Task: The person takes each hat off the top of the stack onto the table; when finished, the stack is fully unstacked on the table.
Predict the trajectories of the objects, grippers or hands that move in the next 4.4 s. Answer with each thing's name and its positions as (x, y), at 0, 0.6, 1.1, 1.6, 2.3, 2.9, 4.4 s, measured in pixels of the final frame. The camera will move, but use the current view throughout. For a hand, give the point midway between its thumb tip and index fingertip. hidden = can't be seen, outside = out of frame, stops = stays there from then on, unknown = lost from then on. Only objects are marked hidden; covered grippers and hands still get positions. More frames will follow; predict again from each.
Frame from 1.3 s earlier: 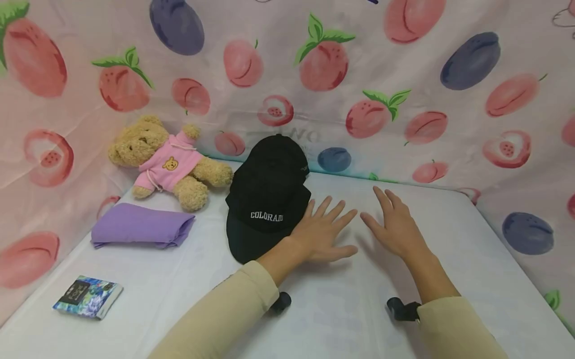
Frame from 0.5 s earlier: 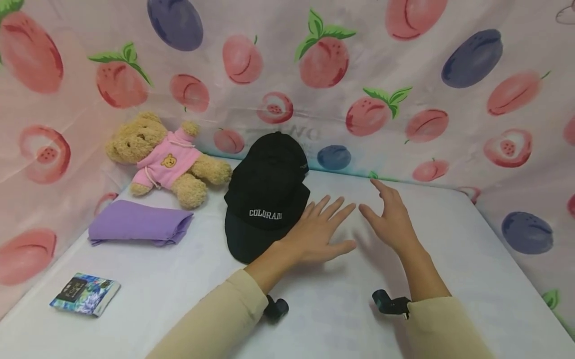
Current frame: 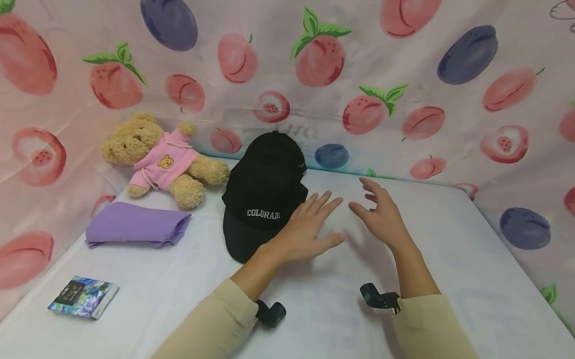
left hand: (345, 216) (335, 210) (322, 215) (312, 219) (280, 213) (251, 206) (235, 198)
right hand: (357, 191) (347, 188) (338, 189) (327, 189) (314, 191) (308, 194) (298, 200)

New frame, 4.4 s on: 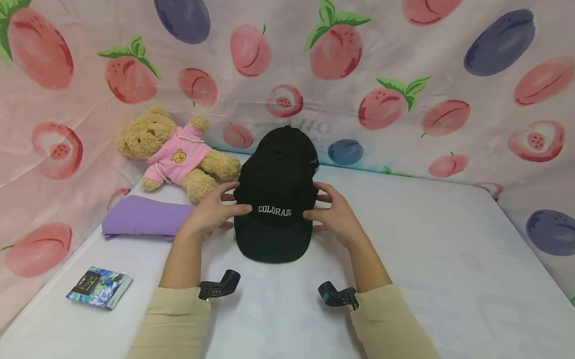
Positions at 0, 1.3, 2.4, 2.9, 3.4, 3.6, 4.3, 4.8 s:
black cap with white COLORADO lettering: (275, 204) (276, 205) (283, 200) (293, 201) (302, 203) (306, 202) (317, 202) (331, 202)
left hand: (247, 195) (250, 193) (255, 186) (264, 188) (272, 189) (276, 188) (286, 187) (301, 186)
right hand: (310, 198) (308, 196) (315, 188) (326, 190) (335, 191) (339, 190) (351, 190) (365, 192)

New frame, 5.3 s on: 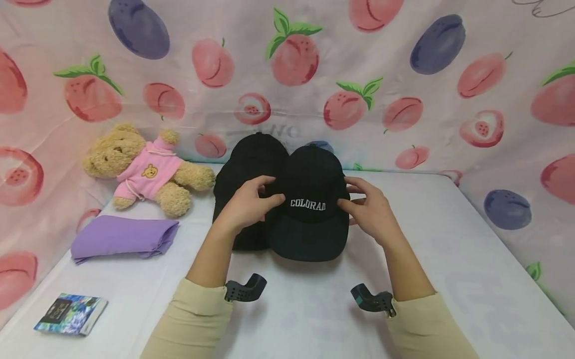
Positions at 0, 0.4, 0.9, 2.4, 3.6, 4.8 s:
black cap with white COLORADO lettering: (309, 200) (316, 202) (322, 203) (348, 208) (369, 219) (378, 221)
left hand: (282, 187) (289, 188) (296, 189) (323, 194) (342, 205) (351, 210)

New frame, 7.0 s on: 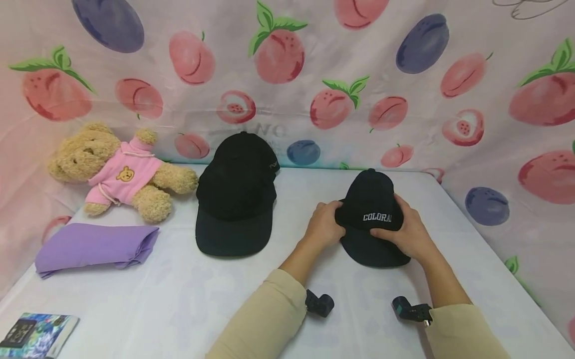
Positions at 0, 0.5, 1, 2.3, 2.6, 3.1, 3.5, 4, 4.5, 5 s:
black cap with white COLORADO lettering: (373, 217) (375, 216) (377, 216) (384, 211) (385, 211) (388, 211) (389, 208) (392, 205) (394, 203) (396, 200)
left hand: (342, 216) (341, 216) (341, 218) (341, 225) (338, 226) (338, 227) (337, 228) (336, 228) stops
right hand: (384, 211) (388, 211) (391, 209) (400, 206) (402, 206) (405, 204) (406, 202) (410, 200) (411, 197) (413, 195)

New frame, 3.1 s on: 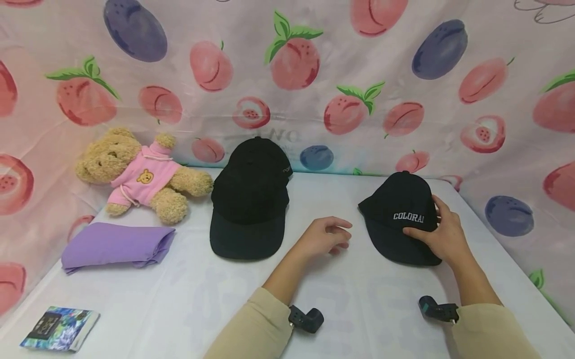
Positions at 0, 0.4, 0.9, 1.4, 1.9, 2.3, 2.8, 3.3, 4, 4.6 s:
black cap with white COLORADO lettering: (402, 217) (404, 215) (407, 212) (409, 210) (412, 207) (414, 207) (416, 206) (418, 205) (422, 204) (426, 203)
left hand: (352, 232) (350, 233) (349, 233) (346, 235) (347, 237) (346, 239) (345, 244) (339, 247) (325, 245) (317, 240)
right hand: (420, 211) (422, 209) (426, 207) (428, 204) (430, 202) (433, 201) (434, 201) (437, 202) (441, 202) (445, 201)

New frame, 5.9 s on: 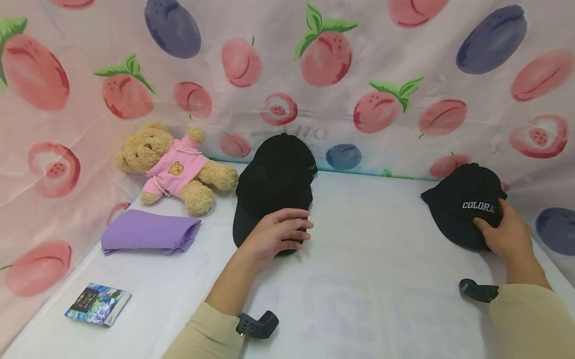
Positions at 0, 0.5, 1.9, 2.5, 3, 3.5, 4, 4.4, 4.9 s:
left hand: (308, 219) (295, 210) (239, 193) (234, 196) (237, 199) (242, 200) (244, 202) stops
right hand: (493, 207) (493, 211) (497, 211) (499, 210) (502, 207) (508, 202) (495, 194) (489, 193) (483, 191)

